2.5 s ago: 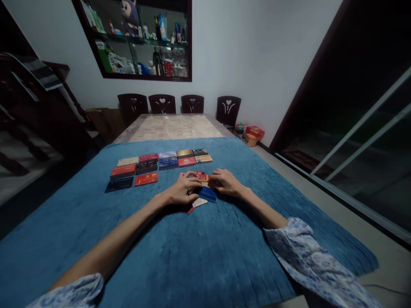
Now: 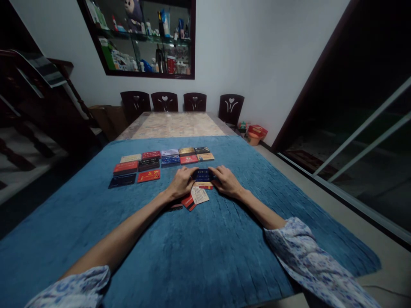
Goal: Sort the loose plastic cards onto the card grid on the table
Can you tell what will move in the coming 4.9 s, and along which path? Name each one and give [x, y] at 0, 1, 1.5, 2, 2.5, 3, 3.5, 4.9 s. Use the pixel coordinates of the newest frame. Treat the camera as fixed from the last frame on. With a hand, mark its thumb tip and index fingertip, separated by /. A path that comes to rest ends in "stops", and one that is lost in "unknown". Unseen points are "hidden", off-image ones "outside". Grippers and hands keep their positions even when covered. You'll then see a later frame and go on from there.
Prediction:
blue plastic card: [204, 175] [201, 175] [198, 175] [189, 172] [174, 168] [168, 161] stops
left hand: [192, 180]/[199, 169] [193, 181]/[197, 169] [190, 181]/[195, 170] [181, 179]/[185, 169] [169, 174]/[173, 164] [164, 168]/[167, 160] [163, 166]/[166, 161] [166, 165]/[168, 161]
right hand: [214, 180]/[207, 169] [210, 181]/[205, 169] [206, 181]/[202, 170] [197, 179]/[194, 168] [185, 174]/[183, 163] [179, 166]/[178, 159] stops

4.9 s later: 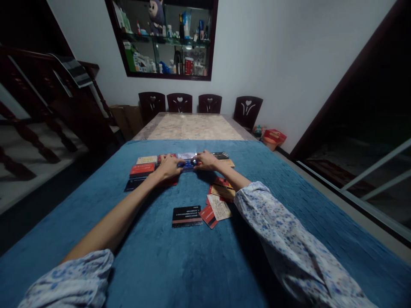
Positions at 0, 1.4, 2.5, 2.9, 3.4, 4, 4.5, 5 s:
gold plastic card: [222, 192] [222, 192] [222, 192] [225, 191] [226, 193] [228, 189] [228, 187] [228, 182]
left hand: [182, 169]/[184, 164] [181, 167]/[185, 164] [208, 182]/[213, 182] [218, 190]/[221, 189] [218, 194]/[217, 195] [221, 187]/[219, 192] [220, 183]/[221, 186] [214, 186]/[220, 188]
right hand: [193, 169]/[192, 162] [198, 167]/[195, 161] [228, 183]/[225, 182] [229, 196]/[227, 188] [229, 198]/[227, 190] [235, 191]/[228, 188] [235, 188]/[229, 187] [237, 180]/[232, 179]

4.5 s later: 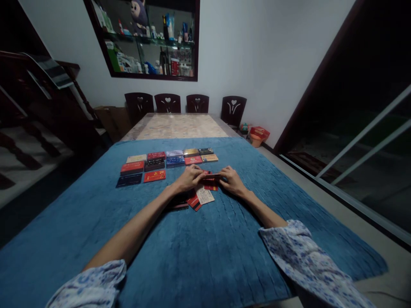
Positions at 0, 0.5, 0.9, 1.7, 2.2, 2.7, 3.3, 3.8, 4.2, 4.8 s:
gold plastic card: [212, 178] [211, 173] [215, 172] [210, 176] [208, 176] [208, 176] [209, 174] [210, 167] [210, 163] [210, 157]
left hand: [204, 175]/[206, 178] [199, 178]/[205, 179] [201, 178]/[207, 176] [201, 176]/[205, 174] [200, 180]/[205, 171] [202, 182]/[204, 171] [202, 181]/[204, 172] [203, 174]/[207, 166] [203, 169]/[206, 161] [204, 162]/[205, 157]
right hand: [218, 179]/[214, 179] [219, 171]/[214, 170] [219, 169]/[214, 167] [216, 174]/[212, 171] [215, 180]/[212, 170] [214, 181]/[213, 169] [214, 181]/[212, 170] [218, 173]/[214, 164] [219, 168]/[214, 161] [217, 161]/[212, 156]

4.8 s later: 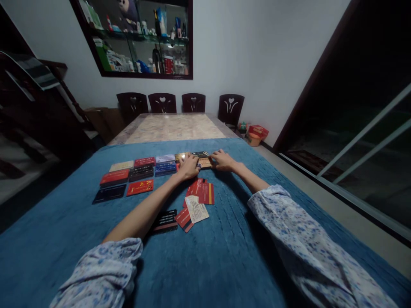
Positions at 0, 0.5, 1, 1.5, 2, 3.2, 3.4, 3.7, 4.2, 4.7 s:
left hand: [199, 168]/[200, 162] [199, 167]/[200, 161] [201, 166]/[203, 164] [201, 167]/[203, 164] [200, 167]/[202, 163] [198, 181]/[202, 179] [198, 185]/[202, 184] [199, 189]/[201, 193] [208, 198]/[203, 198] [208, 198]/[205, 197]
right hand: [213, 166]/[208, 160] [211, 166]/[207, 160] [209, 166]/[207, 161] [208, 165]/[208, 164] [210, 166]/[208, 162] [214, 176]/[207, 175] [213, 182]/[203, 180] [216, 189]/[202, 186] [214, 192]/[209, 186] [216, 193]/[211, 185]

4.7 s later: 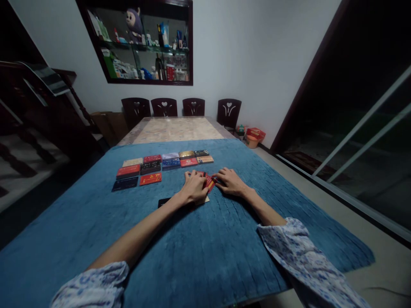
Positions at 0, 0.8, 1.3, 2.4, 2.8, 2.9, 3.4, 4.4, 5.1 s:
left hand: [209, 188]/[206, 187] [209, 188]/[208, 188] [205, 181]/[207, 184] [198, 180]/[207, 175] [198, 181]/[207, 174] [197, 181]/[207, 173] [197, 181]/[206, 172] [199, 184]/[203, 174] [197, 184]/[201, 176]

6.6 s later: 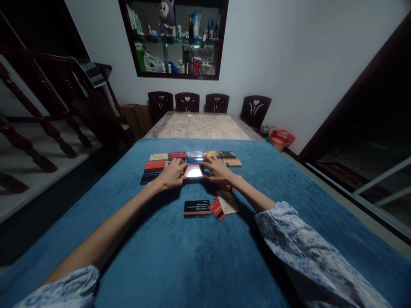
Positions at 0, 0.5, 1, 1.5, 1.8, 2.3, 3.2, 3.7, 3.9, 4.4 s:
red plastic card with yellow stripe: [193, 171] [180, 158] [175, 154] [173, 153] [173, 153] [175, 154] [175, 154] [179, 154] stops
left hand: [185, 177]/[189, 168] [175, 165]/[178, 160] [170, 160]/[174, 156] [169, 158]/[172, 157] [169, 159]/[173, 158] [172, 159]/[176, 156] [173, 156]/[176, 155] [177, 155]/[180, 159] [181, 158]/[184, 162] [193, 168]/[196, 171]
right hand: [202, 177]/[199, 168] [192, 166]/[188, 156] [187, 158]/[181, 154] [184, 158]/[179, 154] [184, 157]/[180, 155] [183, 157]/[179, 156] [184, 155]/[180, 154] [187, 154]/[186, 155] [189, 156]/[188, 157] [204, 164]/[201, 165]

